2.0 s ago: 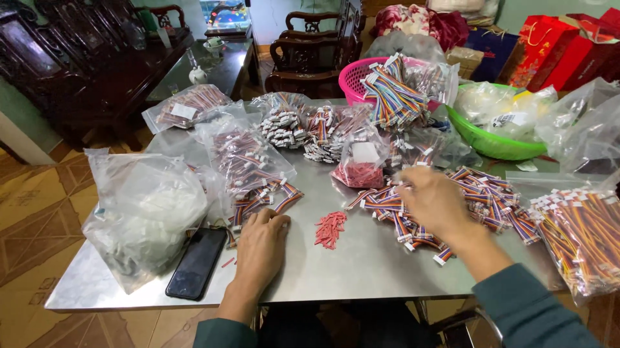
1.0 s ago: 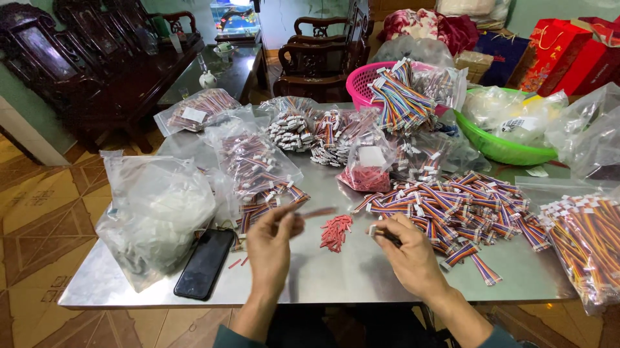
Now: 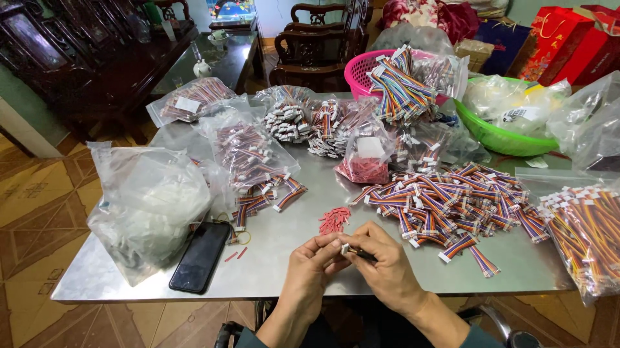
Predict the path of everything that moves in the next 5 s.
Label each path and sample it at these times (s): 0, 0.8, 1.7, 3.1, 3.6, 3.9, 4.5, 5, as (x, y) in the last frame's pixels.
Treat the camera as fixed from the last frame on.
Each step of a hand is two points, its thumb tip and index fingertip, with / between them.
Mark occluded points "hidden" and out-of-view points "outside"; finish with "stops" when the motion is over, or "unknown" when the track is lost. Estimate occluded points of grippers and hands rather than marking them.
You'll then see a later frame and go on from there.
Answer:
small black hand tool: (360, 253) hidden (353, 224) (375, 245) (362, 253) (360, 253) (398, 219) (424, 196)
short rainbow ribbon cable: (290, 197) (290, 197) (291, 212) (346, 232) (344, 243) (343, 242) (348, 240) hidden
left hand: (340, 243)/(341, 236) (342, 242)/(341, 235) (285, 226)/(282, 218) (326, 236)/(326, 231) (340, 241)/(339, 235) (340, 242)/(342, 236) (343, 243)/(342, 239) (400, 253)/(377, 208)
right hand: (345, 253)/(336, 234) (350, 248)/(361, 255) (350, 233)/(345, 228) (352, 244)/(346, 237) (342, 250)/(341, 241) (341, 255)/(335, 231) (351, 246)/(361, 258) (415, 202)/(421, 198)

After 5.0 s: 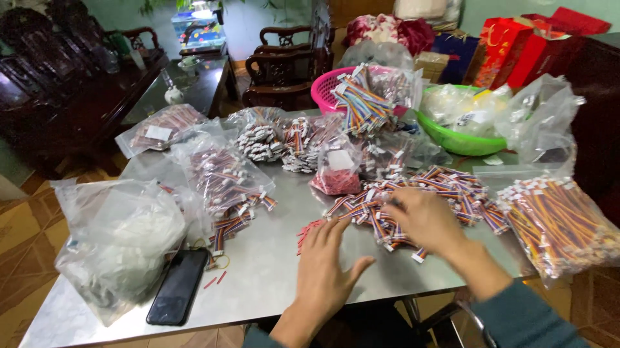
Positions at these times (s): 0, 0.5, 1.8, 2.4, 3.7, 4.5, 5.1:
small black hand tool: (392, 202) (480, 230) (445, 272) (432, 280) (432, 280) (432, 279) (426, 284)
left hand: (374, 259)/(349, 218) (427, 251)/(388, 198) (276, 210)/(239, 189) (260, 202)/(238, 181) (252, 212)/(261, 200) (271, 218)/(285, 208) (270, 205)/(282, 180)
right hand: (385, 208)/(390, 204) (450, 233)/(469, 223) (425, 276)/(434, 271) (413, 280)/(423, 276) (414, 280)/(423, 275) (413, 281)/(424, 276) (404, 285)/(415, 282)

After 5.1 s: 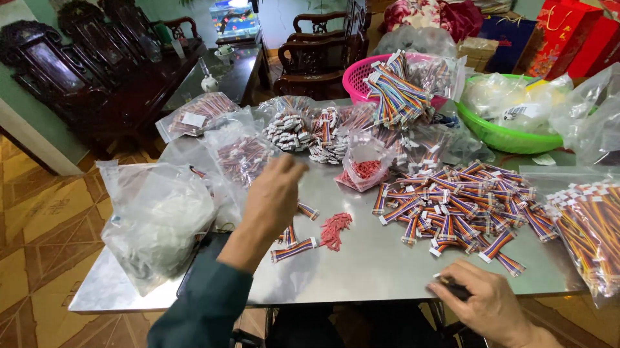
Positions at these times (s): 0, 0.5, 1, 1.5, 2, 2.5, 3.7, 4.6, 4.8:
small black hand tool: (453, 287) (345, 215) (365, 215) (348, 227) (364, 254) (358, 264) hidden (353, 241) (346, 243)
short rainbow ribbon cable: hidden (315, 235) (309, 217) (312, 218) (337, 237) (339, 254) (344, 249) hidden hidden
left hand: (293, 193)/(307, 168) (297, 242)/(292, 234) (293, 233)/(293, 220) (291, 233)/(294, 222) (321, 246)/(322, 235) (335, 254)/(339, 245) (337, 256)/(336, 250) (307, 232)/(314, 225) (296, 227)/(307, 221)
right hand: (429, 286)/(442, 284) (346, 219)/(343, 216) (355, 221)/(355, 221) (359, 232)/(347, 225) (348, 256)/(334, 246) (339, 262)/(333, 247) (343, 260)/(350, 266) (345, 251)/(341, 242) (344, 250)/(342, 244)

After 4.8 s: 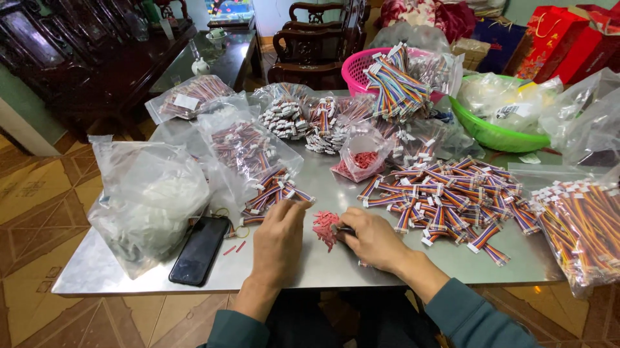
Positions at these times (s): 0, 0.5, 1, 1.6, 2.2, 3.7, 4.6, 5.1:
small black hand tool: (344, 230) (375, 235) (367, 243) (368, 244) (368, 239) (374, 211) (372, 242) (360, 248)
short rainbow ribbon cable: (259, 221) (259, 221) (259, 221) (259, 221) (259, 221) (264, 216) (336, 225) (343, 241)
left hand: (298, 212)/(309, 206) (279, 206)/(281, 194) (329, 236)/(331, 227) (338, 238)/(342, 228) (338, 238)/(339, 233) (254, 229)/(253, 217) (321, 230)/(322, 222) (338, 238)/(342, 234)
right hand: (343, 237)/(340, 231) (380, 240)/(366, 235) (351, 240)/(343, 223) (345, 243)/(342, 227) (352, 237)/(372, 252) (369, 216)/(369, 210) (358, 241)/(345, 218) (343, 246)/(335, 231)

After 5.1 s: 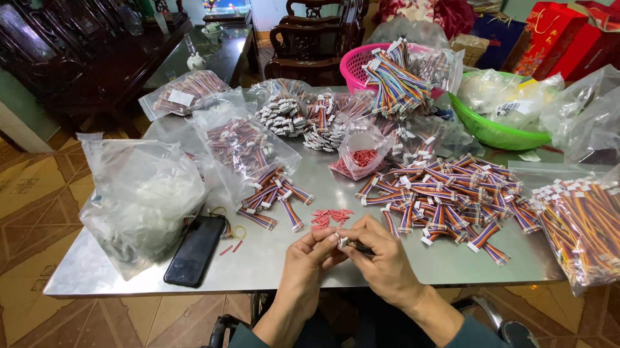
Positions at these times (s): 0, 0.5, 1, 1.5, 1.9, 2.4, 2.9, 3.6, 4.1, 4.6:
small black hand tool: (359, 247) (358, 245) (358, 237) (380, 201) (353, 212) (374, 222) (394, 234) (368, 252) (371, 238) (376, 219)
short rainbow ribbon cable: hidden hidden hidden hidden (272, 195) (278, 207) (272, 197) (348, 236) stops
left hand: (337, 237)/(341, 233) (340, 238)/(340, 232) (339, 233)/(340, 227) (254, 207)/(255, 205) (251, 202)/(257, 196) (275, 218)/(267, 206) (259, 206)/(262, 193) (339, 237)/(340, 227) (340, 235)/(341, 230) (345, 240)/(344, 233)
right hand: (343, 245)/(334, 230) (351, 242)/(366, 253) (351, 246)/(357, 238) (376, 210)/(374, 201) (351, 219)/(348, 213) (370, 227)/(358, 219) (375, 238)/(369, 233) (357, 241)/(347, 225) (356, 238)/(355, 244) (352, 243)/(362, 254)

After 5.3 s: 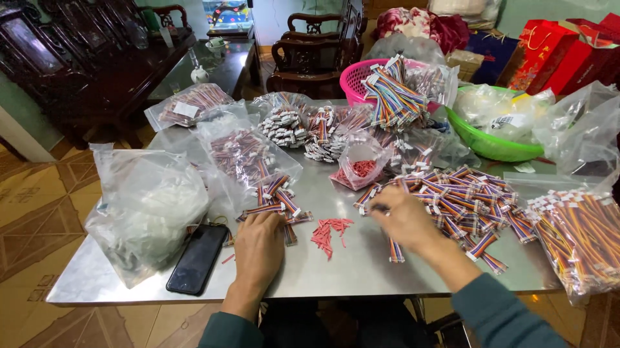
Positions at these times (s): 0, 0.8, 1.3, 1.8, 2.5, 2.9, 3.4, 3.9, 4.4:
small black hand tool: (380, 208) (366, 211) (367, 222) (379, 232) (360, 253) (356, 251) (361, 242) (382, 210) (360, 241)
short rainbow ribbon cable: (295, 218) (298, 197) (320, 209) (333, 226) (341, 244) (344, 244) (348, 235) hidden hidden
left hand: (278, 228)/(284, 225) (289, 216)/(283, 211) (301, 221)/(298, 215) (314, 231)/(315, 219) (336, 244)/(339, 240) (338, 245)/(338, 239) (334, 238)/(334, 233) (295, 218)/(295, 209) (268, 205)/(269, 203)
right hand: (372, 215)/(370, 209) (360, 218)/(357, 209) (356, 225)/(348, 223) (353, 233)/(347, 223) (342, 251)/(336, 241) (350, 249)/(366, 262) (341, 257)/(351, 224) (374, 218)/(372, 211) (374, 246)/(364, 240)

